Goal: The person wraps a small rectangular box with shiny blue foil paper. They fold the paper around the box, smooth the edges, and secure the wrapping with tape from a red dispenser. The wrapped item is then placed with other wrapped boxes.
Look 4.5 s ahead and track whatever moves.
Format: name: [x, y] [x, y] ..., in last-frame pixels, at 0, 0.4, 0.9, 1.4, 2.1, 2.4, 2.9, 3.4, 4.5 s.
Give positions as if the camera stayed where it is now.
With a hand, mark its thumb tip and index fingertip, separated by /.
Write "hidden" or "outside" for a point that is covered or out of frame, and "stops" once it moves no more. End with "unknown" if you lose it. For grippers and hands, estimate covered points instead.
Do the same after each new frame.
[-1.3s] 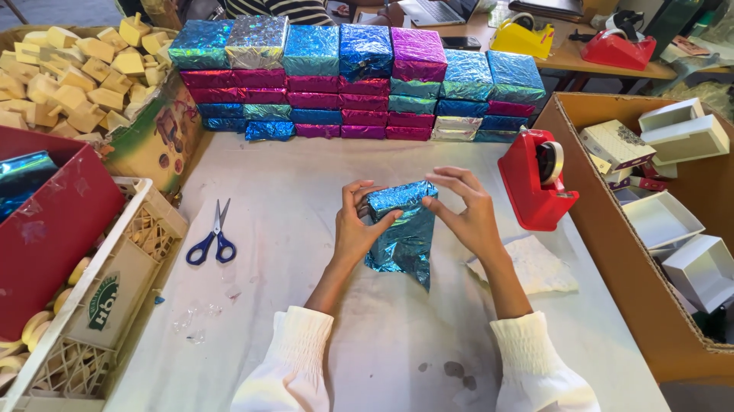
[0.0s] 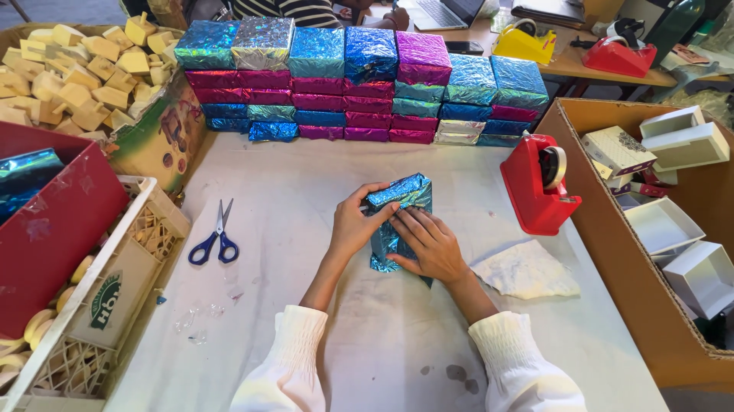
small box in shiny blue foil: [400, 209] [402, 208] [404, 208] [405, 209] [409, 212] [410, 212] [406, 207] [400, 204] [422, 227]
left hand: [396, 205]/[388, 186] [393, 196]/[385, 190] [394, 204]/[391, 182] [395, 208]/[403, 189] [398, 213]/[411, 198] [397, 217]/[412, 201] [400, 207]/[402, 190] [397, 204]/[398, 189] [415, 237]/[396, 188]
right hand: [386, 253]/[393, 218] [386, 252]/[390, 216] [384, 255]/[391, 217] [387, 251]/[393, 220] [420, 212]/[425, 194] [422, 215]/[419, 206] [416, 219]/[411, 203] [413, 219]/[408, 201] [570, 188]/[576, 192]

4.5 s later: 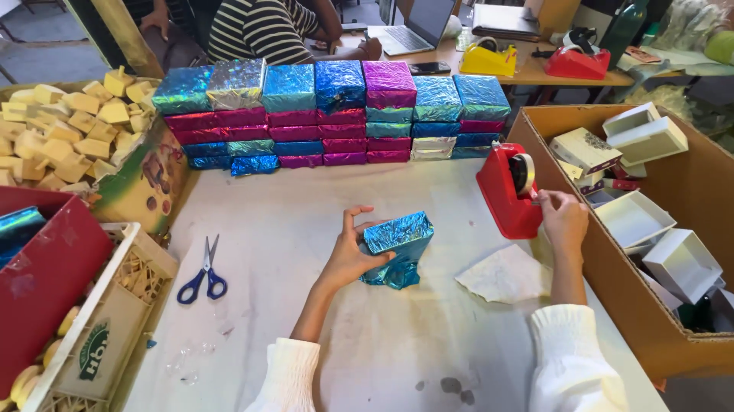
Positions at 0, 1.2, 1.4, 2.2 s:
piece of clear tape: hidden [541, 202] [539, 205] [469, 219]
right hand: [540, 192]/[547, 194] [549, 205]/[575, 194] [546, 209]/[569, 206] [465, 223]/[486, 218]

